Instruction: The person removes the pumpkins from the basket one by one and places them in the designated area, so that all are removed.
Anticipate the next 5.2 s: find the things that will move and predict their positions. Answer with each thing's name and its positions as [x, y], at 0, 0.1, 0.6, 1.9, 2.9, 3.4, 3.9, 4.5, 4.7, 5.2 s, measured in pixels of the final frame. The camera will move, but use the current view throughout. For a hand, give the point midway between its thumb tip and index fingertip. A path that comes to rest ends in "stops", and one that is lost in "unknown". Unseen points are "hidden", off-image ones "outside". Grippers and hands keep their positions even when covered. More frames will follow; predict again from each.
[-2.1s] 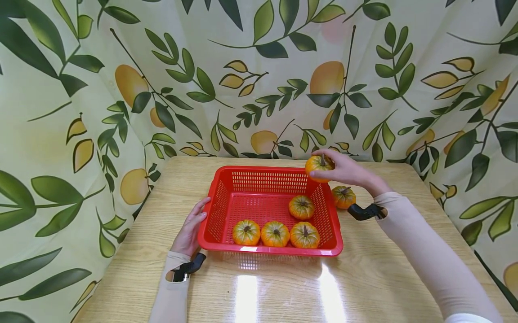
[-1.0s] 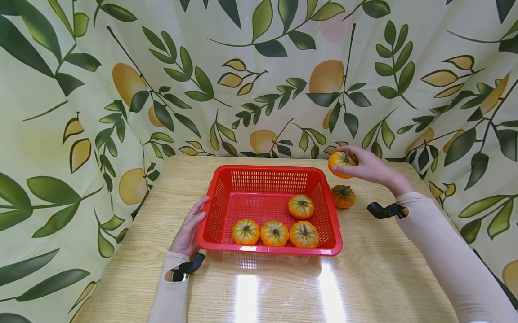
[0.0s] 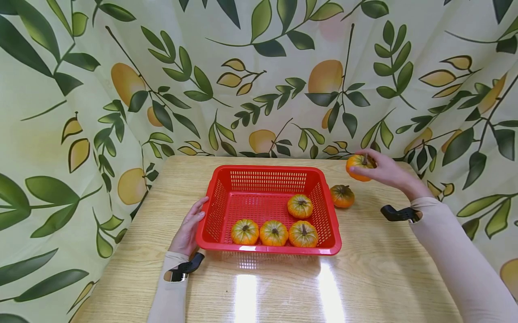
small orange pumpkin: [360, 167] [361, 168] [368, 171] [375, 181] [373, 190] [372, 194] stops
right hand: [358, 162] [359, 162] [366, 164] [373, 175] [372, 184] [371, 188] stops

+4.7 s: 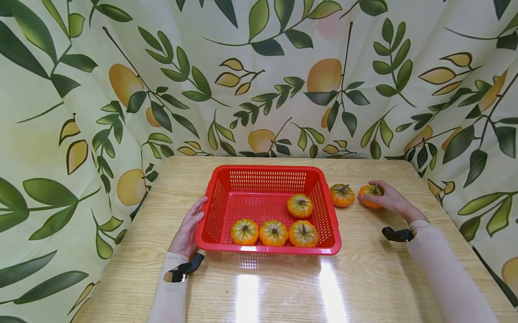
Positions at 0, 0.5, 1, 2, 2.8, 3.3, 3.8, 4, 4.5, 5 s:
right hand: [371, 190] [373, 187] [375, 175] [347, 164] [323, 166] [306, 168] [293, 173] [290, 174] [285, 184] [285, 192]

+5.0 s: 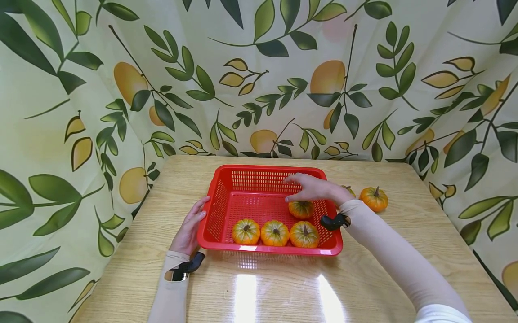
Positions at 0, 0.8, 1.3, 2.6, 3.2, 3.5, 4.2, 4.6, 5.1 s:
small orange pumpkin: [301, 207] [301, 207] [301, 207] [295, 200] [296, 196] [296, 194] [301, 185] [309, 180] [322, 177]
right hand: [287, 193] [291, 206] [294, 210] [291, 203] [292, 200] [291, 196] [297, 187] [305, 181] [318, 175]

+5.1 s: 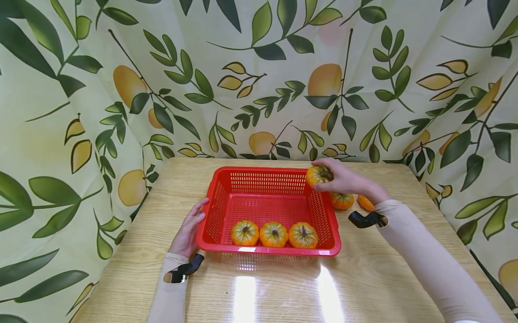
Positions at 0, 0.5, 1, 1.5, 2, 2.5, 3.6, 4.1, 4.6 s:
small orange pumpkin: [320, 178] [330, 178] [338, 177] [350, 176] [364, 173] [375, 171] [398, 177] [404, 183] [407, 190]
right hand: [316, 176] [327, 176] [337, 176] [349, 174] [363, 171] [375, 168] [400, 172] [408, 176] [411, 184]

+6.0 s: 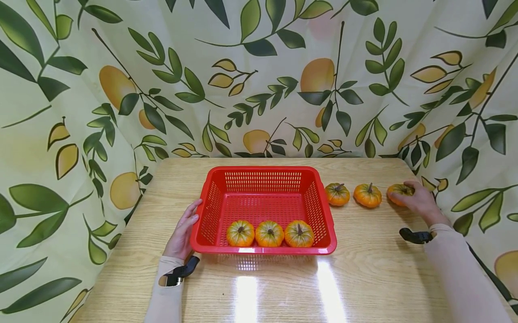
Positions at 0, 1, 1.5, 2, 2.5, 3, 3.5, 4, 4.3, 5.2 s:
right hand: [406, 189] [406, 178] [402, 166] [380, 160] [355, 160] [333, 162] [314, 162] [294, 167] [287, 172] [278, 199]

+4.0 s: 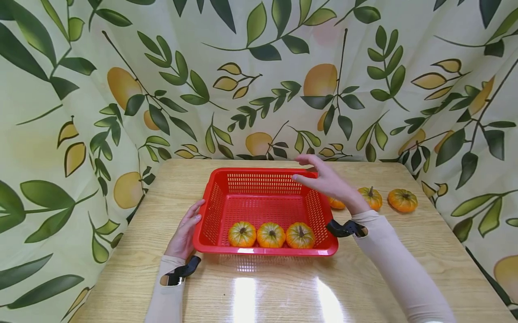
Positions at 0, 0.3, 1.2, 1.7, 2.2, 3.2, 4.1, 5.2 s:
small orange pumpkin: [300, 236] [300, 236] [300, 236] [300, 236] [300, 236] [300, 236] [300, 235] [289, 219]
right hand: [297, 169] [290, 174] [281, 200] [282, 213] [284, 222] [288, 230] [293, 239] [282, 221]

